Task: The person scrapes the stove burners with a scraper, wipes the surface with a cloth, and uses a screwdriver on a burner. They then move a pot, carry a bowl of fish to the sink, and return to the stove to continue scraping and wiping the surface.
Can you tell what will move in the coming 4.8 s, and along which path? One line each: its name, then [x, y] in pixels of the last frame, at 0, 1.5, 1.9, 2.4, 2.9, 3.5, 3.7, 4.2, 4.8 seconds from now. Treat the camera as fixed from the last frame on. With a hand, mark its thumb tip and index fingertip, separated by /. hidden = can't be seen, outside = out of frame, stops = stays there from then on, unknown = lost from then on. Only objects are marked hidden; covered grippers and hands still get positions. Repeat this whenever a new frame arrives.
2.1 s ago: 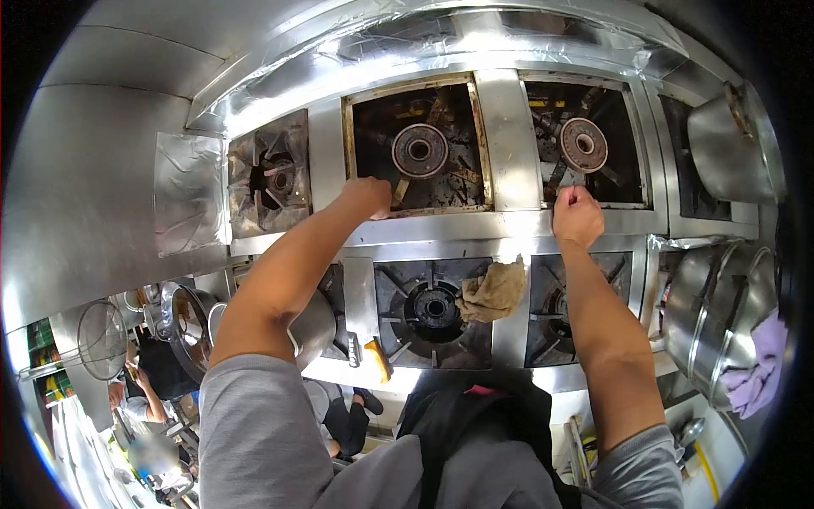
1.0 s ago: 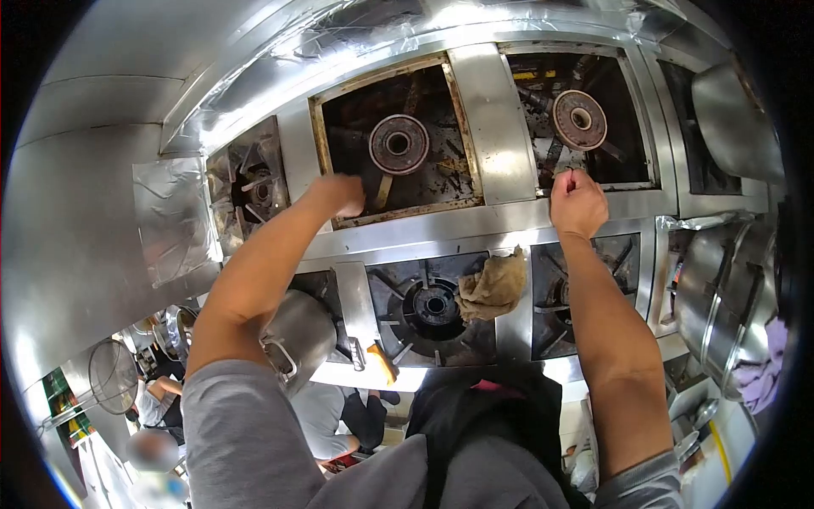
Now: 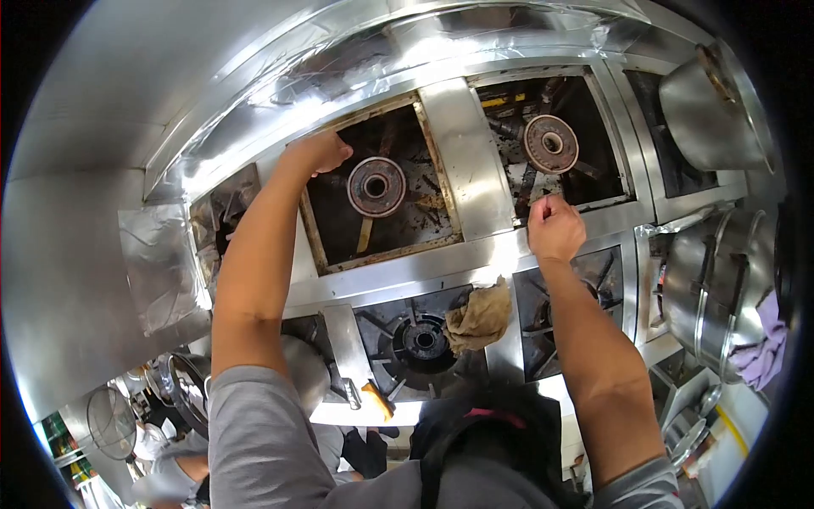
wide-blade metal scraper: [341, 153] [363, 151] [370, 145] [360, 146] [367, 137] [374, 141] [372, 145] [368, 154] [363, 165]
left hand: [352, 149]/[340, 155] [366, 153]/[368, 148] [375, 145]/[370, 150] [360, 143]/[359, 143] [371, 134]/[366, 138] [374, 130]/[360, 135] [376, 140]/[369, 144] [376, 144]/[369, 148] [360, 162]/[356, 161]

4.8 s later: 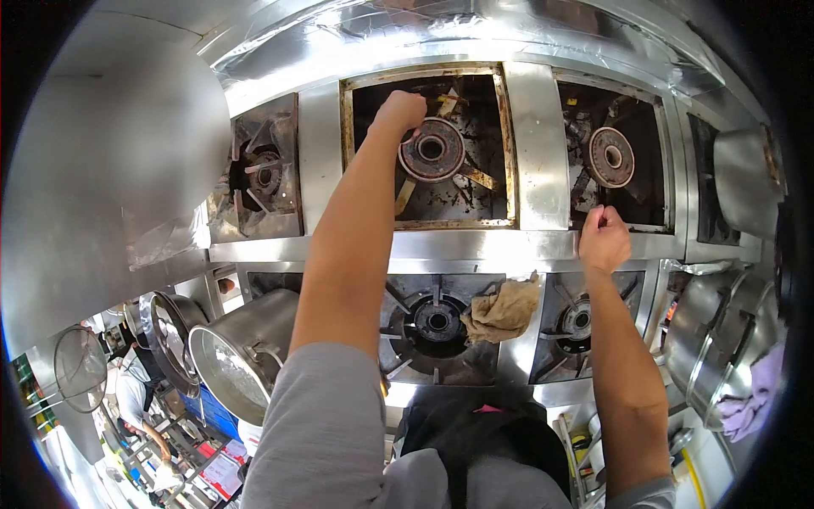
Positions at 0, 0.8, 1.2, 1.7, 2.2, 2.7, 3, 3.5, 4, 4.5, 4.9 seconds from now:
wide-blade metal scraper: [417, 123] [418, 104] [417, 105] [443, 103] [423, 100] [418, 108] [443, 91] [467, 191] [457, 198] [457, 196] [465, 196]
small metal scraper: [600, 201] [610, 205] [612, 203] [610, 203] hidden hidden hidden [617, 206] [612, 201] [615, 204] hidden
left hand: [415, 119]/[410, 118] [418, 108]/[423, 104] [404, 112]/[416, 110] [431, 106]/[442, 101] [405, 103]/[423, 105] [403, 115]/[420, 112] [438, 92]/[441, 88] [466, 199]/[479, 171] [459, 200]/[461, 187] [464, 201]/[459, 189] [470, 198]/[462, 190]

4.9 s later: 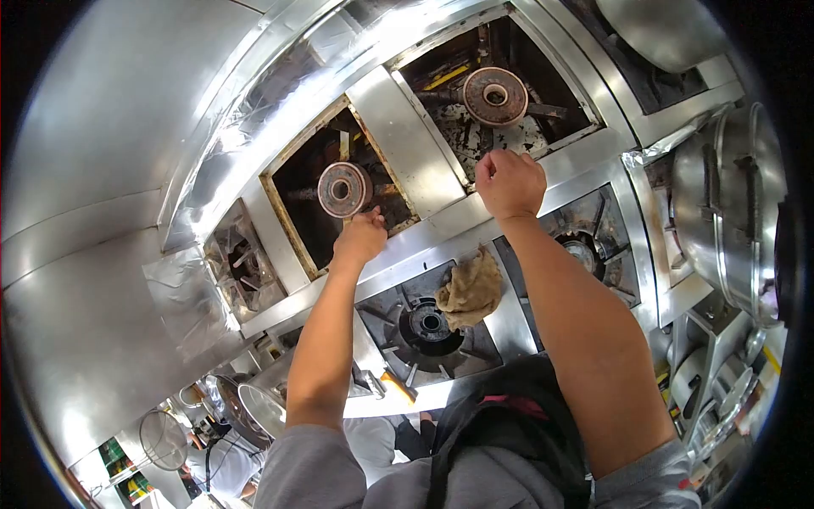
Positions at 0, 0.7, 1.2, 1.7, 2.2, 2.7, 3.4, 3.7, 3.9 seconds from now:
left hand: [377, 214]/[378, 209] [384, 209]/[387, 211] [386, 219]/[387, 204] [357, 223]/[362, 203] [375, 217]/[387, 201] [370, 212]/[377, 198] [380, 211]/[382, 200] [383, 207]/[382, 203] [374, 219]/[375, 211]

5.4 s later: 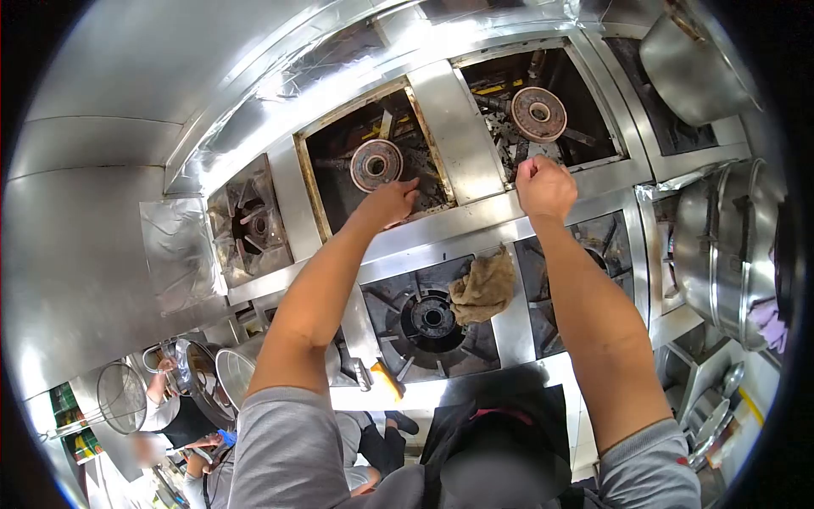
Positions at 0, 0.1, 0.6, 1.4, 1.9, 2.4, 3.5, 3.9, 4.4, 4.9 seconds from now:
wide-blade metal scraper: [417, 192] [426, 180] [418, 189] [418, 186] [390, 159] [364, 127] [350, 282] [335, 241] [292, 148] [299, 148]
left hand: [415, 187]/[416, 180] [426, 173]/[426, 168] [417, 190]/[412, 194] [421, 188]/[420, 180] [390, 174]/[375, 146] [354, 125]/[353, 122] [353, 304]/[355, 300] [343, 258]/[324, 235] [291, 152]/[278, 148] [293, 150]/[287, 155]

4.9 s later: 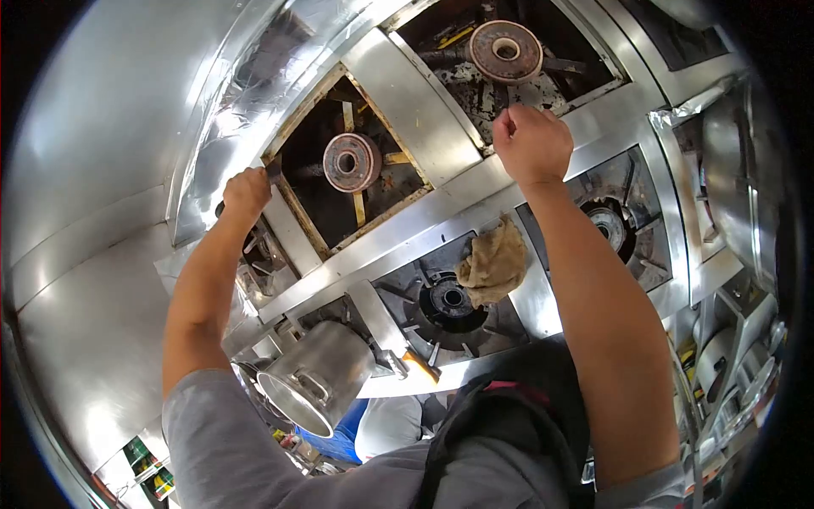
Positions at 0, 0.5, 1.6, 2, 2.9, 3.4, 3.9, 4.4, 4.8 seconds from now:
wide-blade metal scraper: [267, 172] [279, 199] [281, 190] [298, 217] [296, 211] [303, 220] [312, 248] [305, 256] [315, 250]
left hand: [261, 176]/[259, 182] [269, 201]/[267, 198] [277, 204]/[274, 200] [286, 230]/[283, 225] [282, 231]/[279, 219] [288, 233]/[286, 226] [294, 246]/[292, 244] [308, 264]/[293, 272] [312, 255]/[304, 253]

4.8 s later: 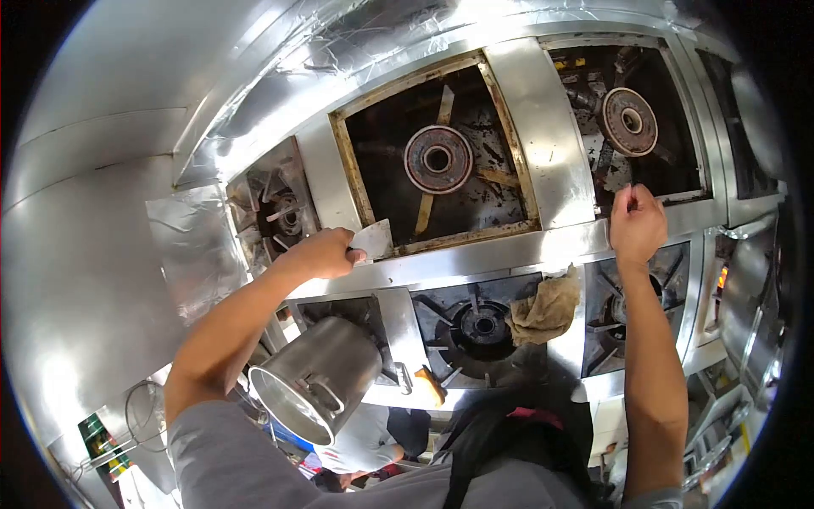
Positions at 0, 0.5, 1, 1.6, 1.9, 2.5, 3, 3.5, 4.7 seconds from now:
wide-blade metal scraper: [366, 244] [429, 230] [451, 226] [432, 226] [442, 209] [457, 209] [394, 225] [385, 233] [401, 230]
left hand: [364, 250]/[348, 243] [424, 239]/[402, 234] [450, 238]/[418, 242] [446, 234]/[400, 241] [442, 210]/[401, 225] [454, 220]/[429, 211] [389, 230]/[367, 226] [374, 228]/[357, 229] [387, 246]/[383, 238]

